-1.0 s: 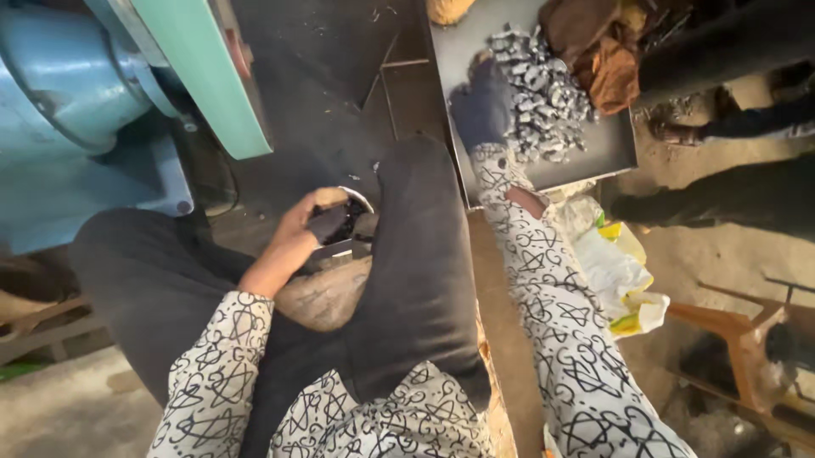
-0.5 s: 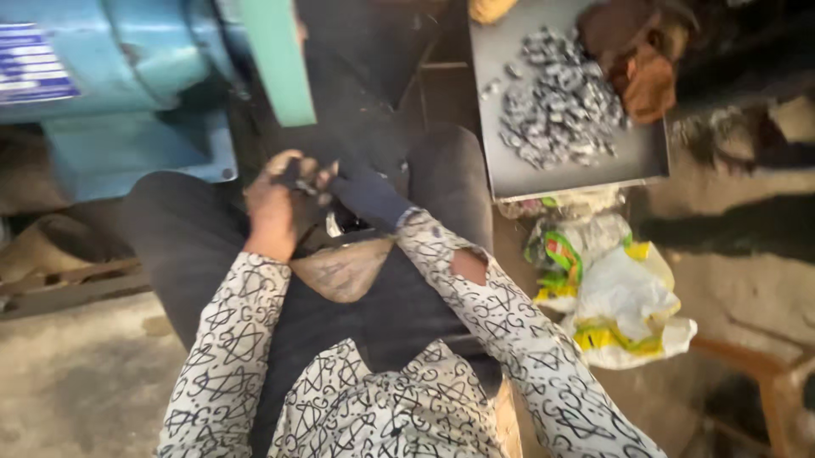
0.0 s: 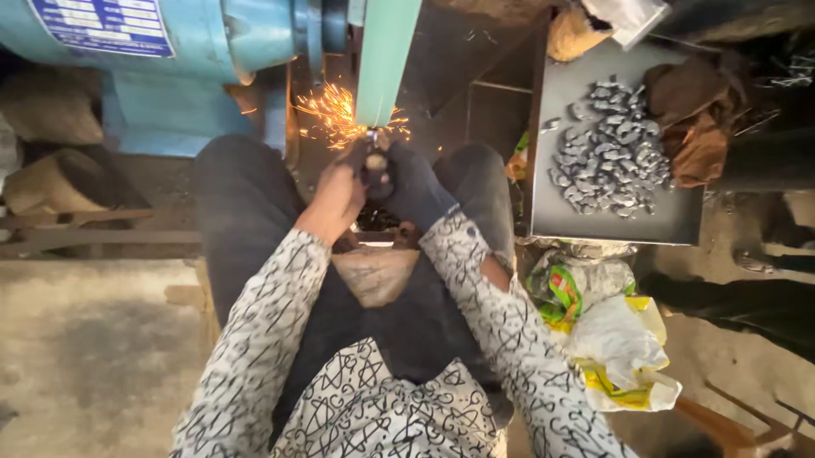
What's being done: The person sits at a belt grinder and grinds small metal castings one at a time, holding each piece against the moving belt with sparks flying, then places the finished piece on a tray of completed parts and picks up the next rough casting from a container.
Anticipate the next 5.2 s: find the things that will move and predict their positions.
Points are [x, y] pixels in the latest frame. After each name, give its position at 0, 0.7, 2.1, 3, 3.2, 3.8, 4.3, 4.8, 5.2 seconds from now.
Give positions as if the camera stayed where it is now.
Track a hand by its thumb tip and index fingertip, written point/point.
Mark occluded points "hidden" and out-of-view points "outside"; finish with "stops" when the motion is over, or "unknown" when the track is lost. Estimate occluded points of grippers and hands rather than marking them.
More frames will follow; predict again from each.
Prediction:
small metal casting: [374, 134] [371, 158] [380, 160] hidden hidden hidden hidden hidden hidden
small metal casting: [550, 125] [550, 125] [550, 125] [509, 125] [498, 125] [375, 139] [376, 149] [392, 132] [376, 165]
left hand: [360, 146]/[374, 139] [352, 163]/[356, 143] [378, 169]/[378, 143] [385, 233]/[398, 198] [395, 199]/[406, 166] [363, 145]/[379, 141] [362, 160]/[374, 150] [380, 157]/[393, 140] [366, 155]/[373, 149]
right hand: [381, 134]/[371, 145] [380, 156]/[373, 162] [389, 178]/[389, 169] [555, 133]/[556, 121] [507, 121]/[511, 108] [385, 151]/[381, 156] [381, 165]/[388, 148] [399, 134]/[392, 135] [375, 174]/[382, 165]

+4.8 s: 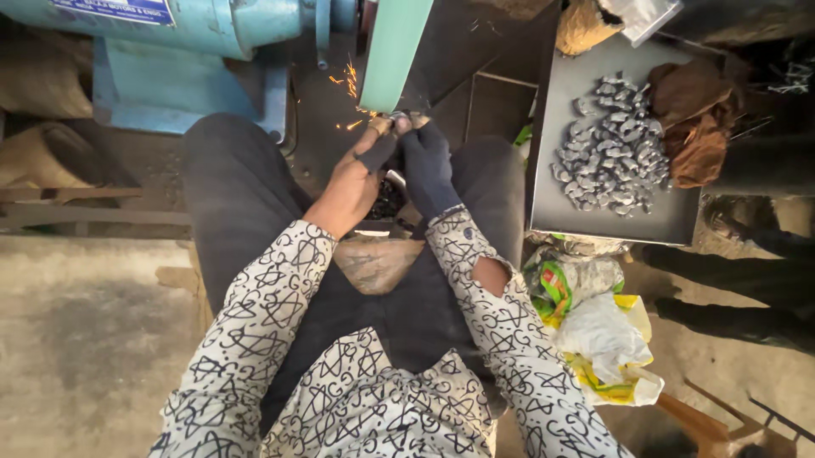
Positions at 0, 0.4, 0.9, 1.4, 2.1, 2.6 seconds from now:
small metal casting: [396, 118] [378, 153] [392, 130] [379, 122] hidden hidden
left hand: [383, 143]/[397, 127] [368, 141]/[375, 136] [382, 151]/[390, 129] [374, 143]/[381, 131] [390, 171]/[399, 149] [351, 142]/[359, 143]
right hand: [403, 120]/[395, 121] [377, 161]/[384, 152] [403, 141]/[399, 139] [376, 147]/[380, 144] [461, 130]/[462, 115] [374, 174]/[361, 181]

